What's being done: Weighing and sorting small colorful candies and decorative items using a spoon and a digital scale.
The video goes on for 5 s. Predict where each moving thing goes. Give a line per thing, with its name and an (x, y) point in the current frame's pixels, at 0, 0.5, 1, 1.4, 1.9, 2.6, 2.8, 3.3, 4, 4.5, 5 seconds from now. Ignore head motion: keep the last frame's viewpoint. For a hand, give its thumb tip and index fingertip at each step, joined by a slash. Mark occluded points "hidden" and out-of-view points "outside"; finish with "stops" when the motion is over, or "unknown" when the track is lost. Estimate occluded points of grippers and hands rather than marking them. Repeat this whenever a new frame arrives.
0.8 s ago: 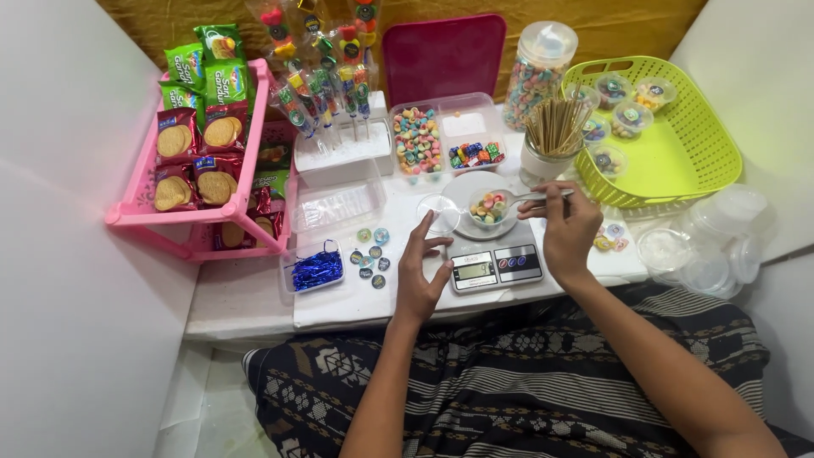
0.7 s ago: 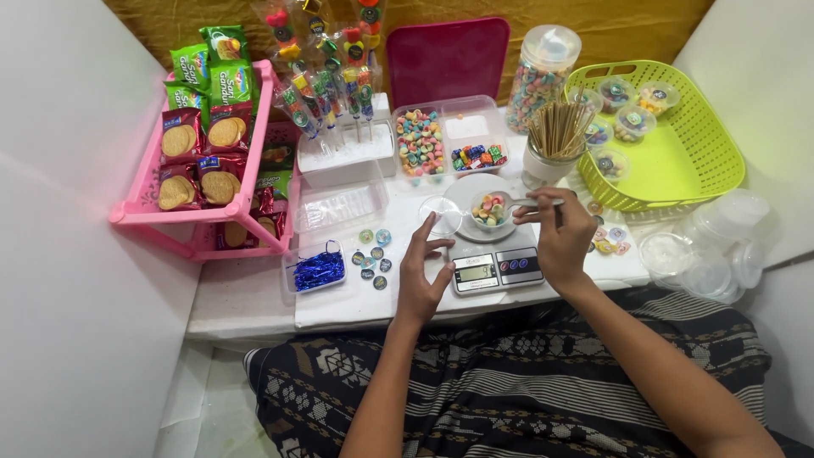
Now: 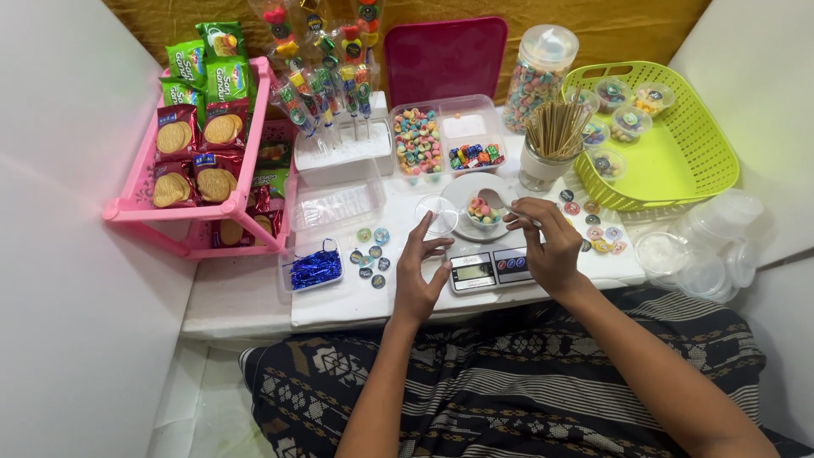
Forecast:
metal spoon: (511, 210) (511, 205) (510, 196) (430, 135) (434, 143) (420, 141) (421, 144) (442, 146) (466, 132) (532, 190) (519, 208)
right hand: (523, 211)/(511, 209) (532, 209)/(518, 204) (532, 199)/(515, 197) (424, 129)/(425, 137) (435, 133)/(423, 144) (418, 121)/(414, 131) (420, 122)/(415, 133) (457, 130)/(447, 140) (494, 117)/(481, 121) (571, 173)/(551, 184) (528, 216)/(516, 217)

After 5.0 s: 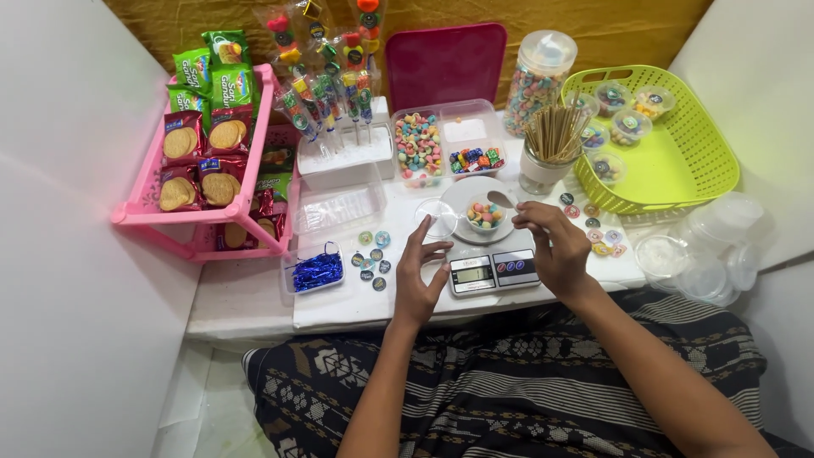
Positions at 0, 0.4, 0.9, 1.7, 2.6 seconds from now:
metal spoon: (519, 209) (513, 218) (515, 215) (514, 210) (426, 149)
right hand: (528, 217)/(516, 218) (523, 224)/(510, 223) (537, 221)/(519, 219) (530, 211)/(513, 205) (430, 127)/(425, 134)

